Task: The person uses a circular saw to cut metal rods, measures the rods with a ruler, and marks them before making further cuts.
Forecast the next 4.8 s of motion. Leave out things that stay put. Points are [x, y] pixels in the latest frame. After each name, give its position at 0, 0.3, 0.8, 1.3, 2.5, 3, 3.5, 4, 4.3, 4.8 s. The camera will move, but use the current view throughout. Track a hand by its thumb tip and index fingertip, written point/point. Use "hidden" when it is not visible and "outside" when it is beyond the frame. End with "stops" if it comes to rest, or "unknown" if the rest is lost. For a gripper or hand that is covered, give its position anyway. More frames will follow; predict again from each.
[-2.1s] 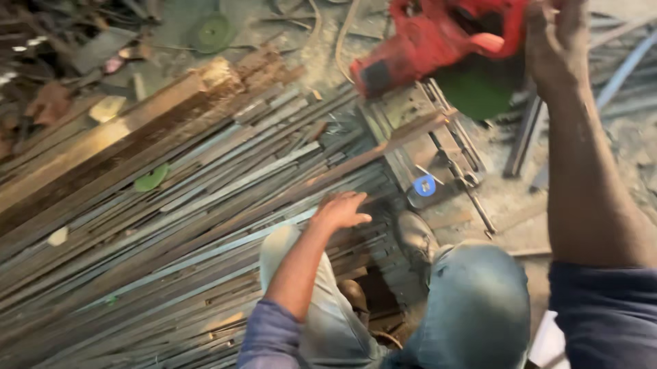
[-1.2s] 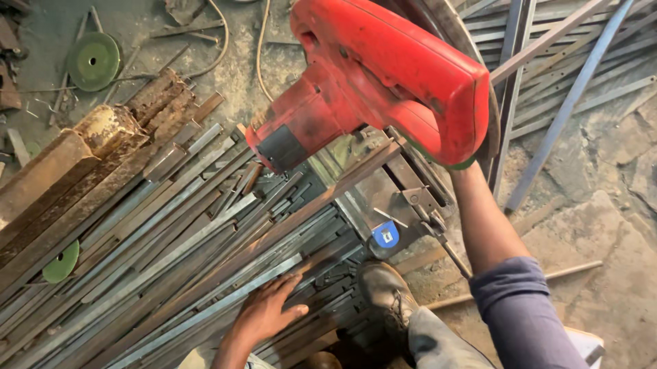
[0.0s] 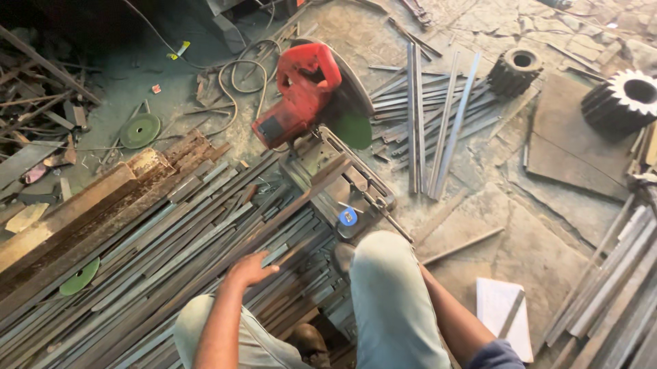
red chop saw: [306, 94] [306, 94] [306, 94] [306, 94] [306, 94] [306, 94] [306, 94] [306, 115] [311, 131] [302, 129]
white chalk stick: [349, 207] [349, 207] [349, 207] [349, 207] [349, 207] [341, 201] [411, 214] [404, 213] [405, 214] [407, 220]
long rusty metal rod: [262, 232] [262, 232] [262, 232] [262, 232] [262, 232] [262, 232] [258, 243] [279, 215] stops
left hand: [282, 267]/[269, 246] [270, 273]/[261, 252] [249, 291]/[236, 267] [270, 269]/[265, 249] [270, 282]/[262, 261] [273, 284]/[265, 264] [258, 257]/[248, 246] [261, 137]/[249, 131] [265, 155]/[252, 150] [256, 148]/[243, 145]
right hand: [375, 256]/[369, 251] [377, 259]/[369, 255] [345, 255]/[336, 257] [348, 255]/[340, 261] [358, 209]/[346, 197] [355, 209]/[350, 200] [418, 211]/[422, 208] [407, 216]/[410, 214] [406, 217]/[410, 215] [407, 225]/[411, 227]

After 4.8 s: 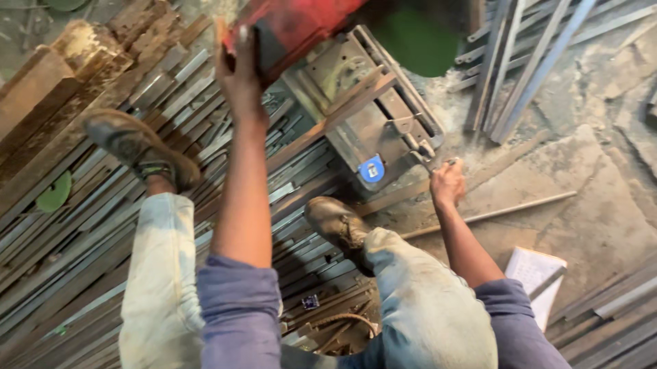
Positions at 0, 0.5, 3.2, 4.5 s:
red chop saw: [323, 18] outside stops
long rusty metal rod: [282, 156] [269, 167] [317, 149] [370, 97]
left hand: [244, 43]/[223, 28] [236, 193]/[219, 185] [294, 173]/[277, 186] [374, 170]/[366, 150]

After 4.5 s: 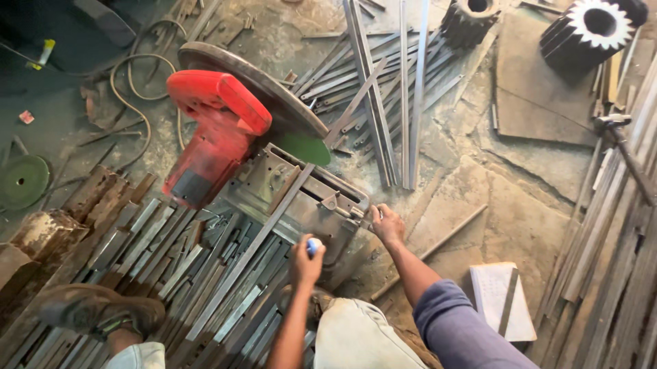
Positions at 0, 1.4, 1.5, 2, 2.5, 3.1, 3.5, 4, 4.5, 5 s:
blue tape measure: [312, 247] [266, 316] [282, 301] [302, 296] [314, 294] [213, 335] [229, 313] [256, 255] [278, 236] [278, 236]
left hand: [322, 249]/[310, 235] [258, 307]/[257, 299] [275, 291]/[268, 280] [317, 289]/[297, 275] [326, 290]/[307, 271] [228, 335]/[222, 328] [242, 304]/[236, 306] [265, 247]/[259, 250] [285, 229]/[279, 232] [286, 228]/[279, 232]
right hand: [372, 206]/[376, 208] [368, 235]/[362, 238] [343, 252]/[338, 257] [315, 294]/[303, 281] [322, 288]/[316, 271] [423, 158]/[416, 165] [383, 199]/[380, 195] [362, 215]/[366, 207] stops

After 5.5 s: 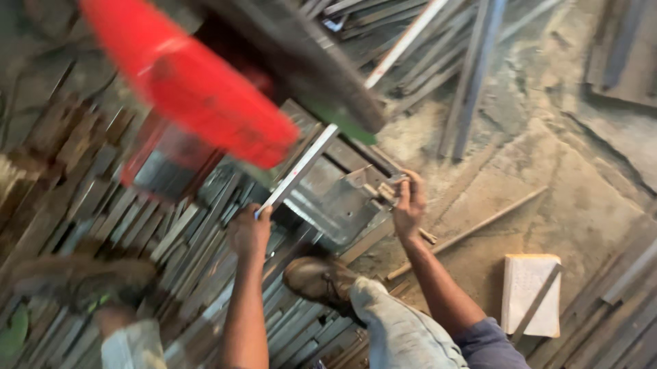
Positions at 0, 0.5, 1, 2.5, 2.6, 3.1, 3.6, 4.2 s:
blue tape measure: [257, 214] [254, 214] [251, 215] [246, 226] [245, 228] [272, 242] [278, 276] hidden
white chalk stick: hidden [309, 190] [268, 207] [299, 201] [313, 194] [324, 199] [335, 203] [335, 203]
left hand: [270, 206]/[261, 209] [276, 203]/[264, 207] [273, 201]/[265, 204] [272, 212]/[259, 215] [272, 212]/[258, 217] [292, 230]/[287, 232] [299, 264]/[292, 261] [349, 230]/[328, 212]
right hand: [403, 182]/[403, 170] [322, 191]/[320, 183] [284, 204]/[279, 200] [317, 201]/[315, 196] [330, 197]/[327, 191] [337, 195]/[335, 184] [376, 183]/[362, 190] [337, 227]/[324, 230]

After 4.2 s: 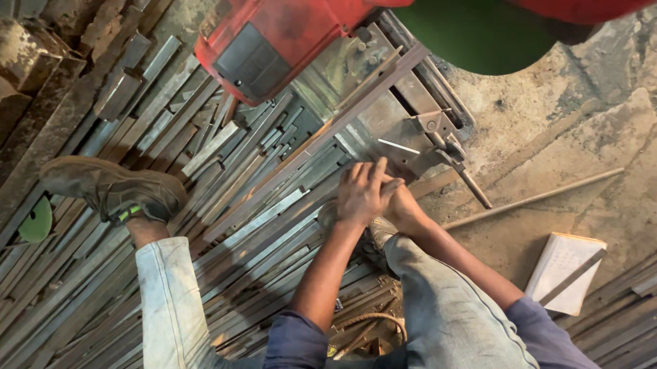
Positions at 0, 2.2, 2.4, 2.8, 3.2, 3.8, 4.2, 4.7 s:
red chop saw: [328, 26] hidden [407, 37] [404, 59] [413, 62] [417, 60] stops
long rusty metal rod: [400, 67] [378, 64] [382, 64] [375, 72] [328, 109] stops
left hand: [402, 179]/[380, 156] [289, 151]/[262, 147] [309, 137]/[283, 137] [328, 122]/[302, 123] [326, 114]/[306, 118] [332, 115]/[308, 116] [332, 117]/[309, 118] [331, 114]/[308, 110]

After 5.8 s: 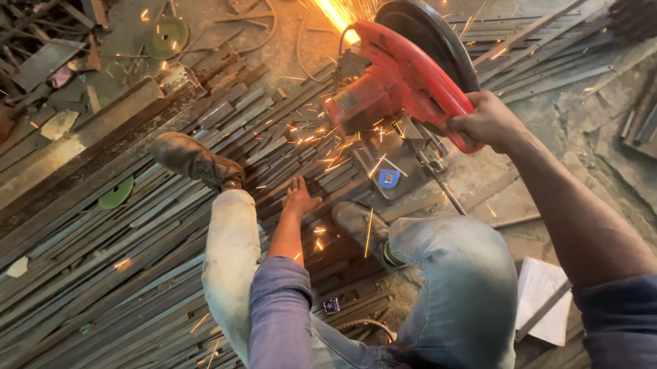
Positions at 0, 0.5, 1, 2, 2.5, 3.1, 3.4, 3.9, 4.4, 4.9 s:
long rusty metal rod: [334, 156] [338, 155] [338, 154] [344, 144] stops
left hand: [327, 199]/[298, 166] [326, 201]/[299, 170] [326, 200]/[299, 170] [355, 104]/[327, 88] [355, 104]/[329, 90] [355, 103]/[327, 90] [355, 104]/[329, 91] [350, 91]/[335, 84] [347, 93]/[336, 90] [347, 93]/[333, 90]

